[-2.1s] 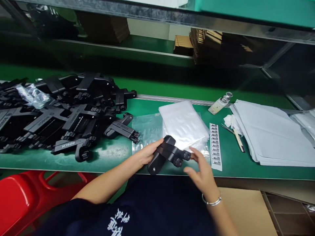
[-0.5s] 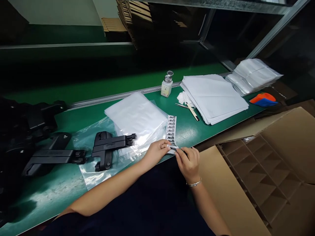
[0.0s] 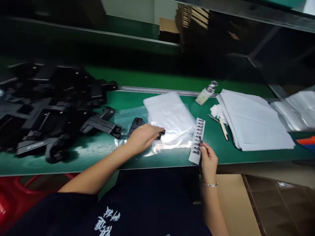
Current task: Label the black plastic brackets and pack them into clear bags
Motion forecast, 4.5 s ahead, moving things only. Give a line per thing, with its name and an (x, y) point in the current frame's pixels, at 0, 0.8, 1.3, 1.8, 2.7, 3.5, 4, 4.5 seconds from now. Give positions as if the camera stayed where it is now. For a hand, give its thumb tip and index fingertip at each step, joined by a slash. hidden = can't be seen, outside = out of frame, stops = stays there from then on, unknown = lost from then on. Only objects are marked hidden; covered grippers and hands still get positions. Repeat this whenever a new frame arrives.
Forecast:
black plastic bracket: (138, 128) (139, 141) (138, 141) (138, 141) (142, 140) (142, 140) (142, 140) (145, 141)
small barcode label: (202, 145) (149, 143) (147, 144) (147, 145) (149, 144) stops
left hand: (158, 136)/(164, 130) (139, 138)/(143, 128) (139, 138)/(143, 129) (139, 138)/(143, 129) (144, 153)/(147, 139) (143, 153)/(147, 139) (142, 153)/(147, 144) (142, 159)/(152, 145)
right hand: (203, 147)/(201, 144) (152, 142)/(153, 147) (151, 141)/(152, 146) (151, 142)/(152, 146) (155, 141)/(155, 145) (153, 141)/(153, 145) (152, 141)/(153, 146) (158, 146)/(156, 135)

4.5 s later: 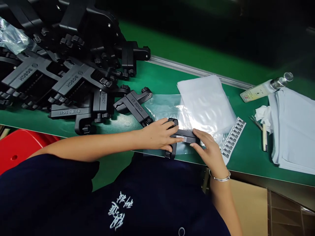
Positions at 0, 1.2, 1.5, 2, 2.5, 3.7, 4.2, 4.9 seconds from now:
black plastic bracket: (180, 136) (186, 139) (188, 139) (187, 138) (186, 138) (189, 137) (187, 137) (183, 136)
cream utility knife: (265, 137) (272, 136) (269, 145) (235, 173) (220, 175) (259, 150) (260, 147) (260, 144)
left hand: (171, 152)/(184, 140) (177, 146)/(188, 140) (180, 145)/(189, 138) (183, 144)/(189, 135) (183, 144)/(189, 135) (186, 139)/(187, 141) (183, 139)/(185, 142) (180, 147)/(183, 138)
right hand: (191, 143)/(191, 130) (270, 137)/(270, 139) (266, 148)/(257, 148) (238, 170)/(233, 158) (208, 160)/(206, 164) (260, 154)/(265, 148) unknown

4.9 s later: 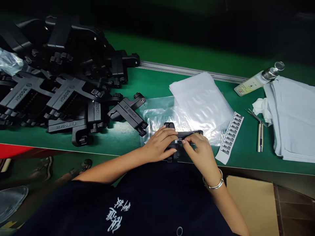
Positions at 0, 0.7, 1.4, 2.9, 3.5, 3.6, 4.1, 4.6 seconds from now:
black plastic bracket: (178, 138) (175, 137) (175, 137) (180, 138) (179, 142) (189, 144) (214, 152) (225, 154)
small barcode label: (179, 142) (180, 140) (179, 140) hidden (184, 144) (197, 148) (227, 159) (238, 162)
clear plastic bag: (159, 118) (159, 118) (159, 118) (159, 118) (159, 124) (159, 127) (161, 110) (168, 126)
left hand: (176, 148)/(179, 139) (172, 148)/(173, 138) (172, 148)/(174, 138) (173, 154)/(185, 141) (152, 143)/(154, 143) (159, 150)/(158, 150) (157, 125)/(157, 128) (176, 162)/(185, 146)
right hand: (184, 141)/(184, 145) (186, 137)/(185, 142) (185, 138)/(184, 142) (188, 143)/(187, 130) (190, 147)/(188, 135) (198, 148)/(201, 136) (224, 158)/(232, 148) (233, 162)/(241, 151)

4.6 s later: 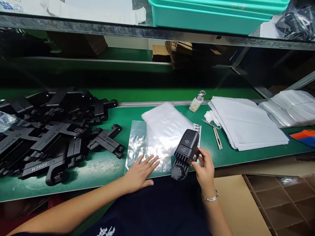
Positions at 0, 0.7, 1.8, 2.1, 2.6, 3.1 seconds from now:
black plastic bracket: (186, 153) (191, 145) (163, 168) (157, 164) (168, 146) hidden
small barcode label: (195, 157) hidden (170, 166) (162, 160) (171, 149) hidden
clear plastic bag: (145, 146) (135, 133) (140, 134) (146, 134) (155, 137) (170, 157)
left hand: (155, 178)/(161, 159) (139, 150)/(141, 151) (146, 151)/(146, 153) (144, 153)/(144, 156) (150, 156)/(156, 150) (164, 164)/(182, 155)
right hand: (192, 158)/(195, 148) (192, 152)/(187, 149) (169, 170)/(169, 160) (163, 166)/(163, 158) (170, 154)/(176, 148) (152, 165)/(152, 156)

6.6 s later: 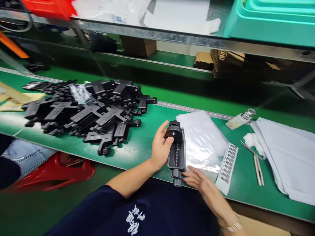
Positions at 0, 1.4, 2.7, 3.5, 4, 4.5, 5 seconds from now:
black plastic bracket: (176, 151) (195, 164) (191, 170) (184, 161) (184, 158) (185, 158) (190, 155)
left hand: (171, 136)/(167, 122) (189, 168)/(186, 152) (179, 168)/(188, 154) (175, 151)/(178, 143) (175, 156)/(174, 144) (177, 144)/(177, 142) (177, 142)/(182, 141)
right hand: (196, 173)/(181, 166) (215, 170)/(209, 168) (206, 180)/(205, 165) (210, 179)/(210, 168) (209, 169)/(204, 162) (206, 165)/(202, 169) (210, 159)/(208, 167)

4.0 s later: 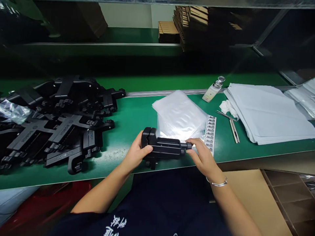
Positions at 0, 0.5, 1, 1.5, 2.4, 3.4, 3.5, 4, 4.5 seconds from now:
black plastic bracket: (162, 147) (165, 145) (171, 141) (157, 132) (181, 148) (160, 145) (153, 146) (140, 135) (142, 134)
strip of barcode labels: (210, 134) (210, 134) (210, 134) (210, 134) (210, 134) (210, 134) (210, 134) (210, 134) (213, 140)
left hand: (153, 148)/(152, 135) (151, 136)/(155, 132) (152, 133)/(160, 129) (141, 123)/(153, 128) (172, 135)/(175, 124) (148, 129)/(160, 133) (150, 127)/(160, 131) (134, 124)/(133, 119) (203, 160)/(209, 156)
right hand: (189, 148)/(185, 143) (187, 145)/(185, 149) (190, 137)/(191, 145) (156, 155)/(163, 158) (190, 140)/(183, 139) (168, 152)/(173, 142) (158, 159)/(162, 146) (219, 148)/(221, 159) (212, 161)/(208, 168)

